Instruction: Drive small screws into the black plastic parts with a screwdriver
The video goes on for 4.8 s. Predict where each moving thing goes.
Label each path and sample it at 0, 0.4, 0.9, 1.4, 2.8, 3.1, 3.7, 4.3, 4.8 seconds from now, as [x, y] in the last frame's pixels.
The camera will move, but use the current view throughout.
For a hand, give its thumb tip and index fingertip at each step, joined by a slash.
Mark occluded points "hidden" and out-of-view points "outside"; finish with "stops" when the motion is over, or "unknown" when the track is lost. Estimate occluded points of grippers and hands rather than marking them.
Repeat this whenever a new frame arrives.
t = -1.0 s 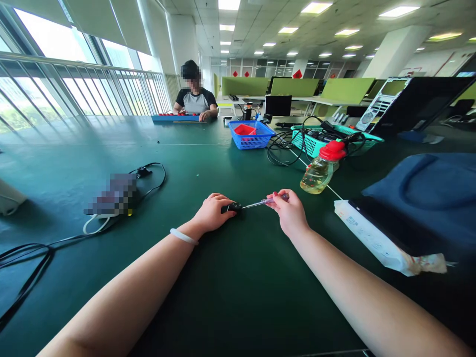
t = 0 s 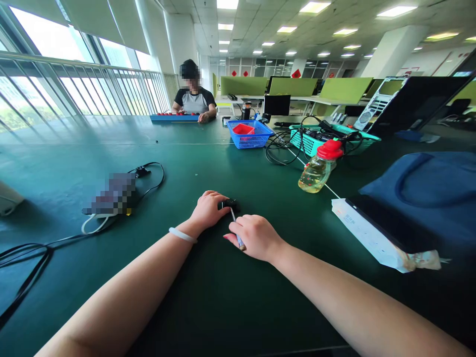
small screwdriver with purple handle: [237, 231] [239, 229] [242, 228] [242, 228] [264, 203] [263, 208] [252, 217] [257, 211] [255, 208]
left hand: [229, 208]/[229, 201] [229, 208]/[229, 202] [230, 208]/[230, 202] [231, 209]/[230, 202] [234, 217]/[234, 205] [234, 217]/[234, 204] [235, 217]/[234, 204] [237, 220]/[234, 206] [237, 215]/[237, 200]
right hand: [227, 233]/[238, 236] [229, 230]/[239, 235] [232, 225]/[240, 233] [233, 225]/[240, 233] [259, 198]/[252, 206] [257, 204]/[253, 214] [246, 214]/[243, 222] [248, 205]/[244, 215] [247, 204]/[242, 211]

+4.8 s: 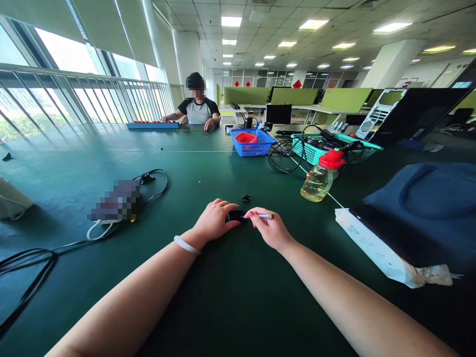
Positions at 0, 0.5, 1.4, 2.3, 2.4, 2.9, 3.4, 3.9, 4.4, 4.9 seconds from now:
small screwdriver with purple handle: [258, 216] [266, 202] [264, 201] [266, 203] [265, 206] [269, 204] [266, 206] stops
black plastic housing: [234, 215] [228, 204] [234, 213] [231, 215] [232, 214] [234, 216] [233, 218] [190, 227] [135, 238] [60, 254]
small black plastic piece: [246, 198] [246, 198] [246, 198] [244, 205] [239, 209] hidden hidden hidden hidden hidden
left hand: [240, 223]/[240, 207] [226, 206]/[232, 198] [244, 228]/[247, 216] [238, 219]/[236, 206] [238, 219]/[236, 206] [241, 222]/[243, 212] [238, 221]/[240, 218] [158, 254]/[168, 245] [110, 237]/[120, 229] [84, 239]/[83, 235]
right hand: [250, 212]/[245, 219] [266, 200]/[258, 199] [259, 201]/[259, 199] [262, 202]/[261, 203] [262, 203]/[260, 206] [270, 198]/[266, 203] [268, 199]/[264, 205] [267, 201]/[264, 208] stops

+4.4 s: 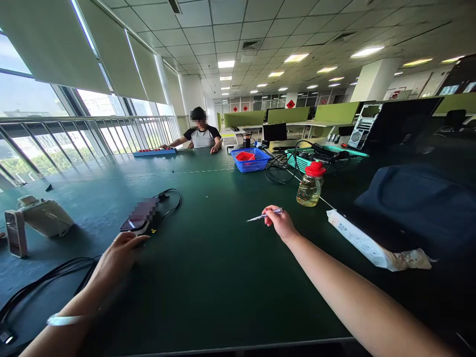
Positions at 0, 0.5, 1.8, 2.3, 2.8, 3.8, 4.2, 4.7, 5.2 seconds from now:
black plastic housing: [159, 244] [105, 256] [116, 259] [118, 260] [120, 260] [109, 274] [105, 279] [124, 254] [128, 258]
left hand: [140, 243]/[146, 238] [122, 245]/[120, 243] [134, 247]/[124, 252] [137, 247]/[126, 251] [131, 248]/[123, 250] unknown

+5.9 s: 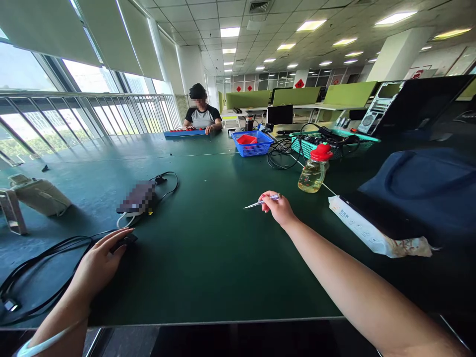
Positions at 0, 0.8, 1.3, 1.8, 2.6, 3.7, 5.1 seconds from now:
small screwdriver with purple handle: [263, 202] [264, 201] [263, 198] [258, 202] [266, 204] [256, 216] [250, 225]
black plastic housing: [125, 241] [124, 242] [122, 245] [208, 217] [238, 206] stops
left hand: [126, 243]/[132, 229] [126, 245]/[133, 229] [129, 239]/[124, 232] [212, 219]/[214, 206] [243, 213]/[243, 188] [241, 212]/[239, 204] [240, 212]/[240, 203]
right hand: [261, 195]/[259, 201] [260, 195]/[260, 201] [264, 191]/[262, 197] [257, 190]/[257, 201] [263, 200]/[262, 207] [252, 215]/[249, 217] [247, 225]/[245, 225]

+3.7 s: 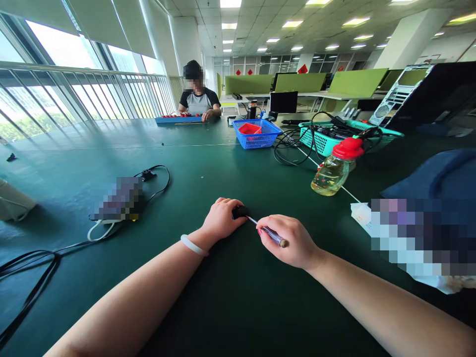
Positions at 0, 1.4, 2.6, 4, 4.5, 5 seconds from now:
small screwdriver with purple handle: [269, 232] [259, 242] [225, 198] [233, 198] [258, 229] [265, 237]
left hand: [245, 219]/[243, 209] [243, 218]/[244, 208] [239, 200]/[239, 200] [244, 205]/[244, 199] [258, 228]/[263, 219] [252, 224]/[247, 190]
right hand: [262, 230]/[259, 233] [255, 242]/[252, 242] unknown

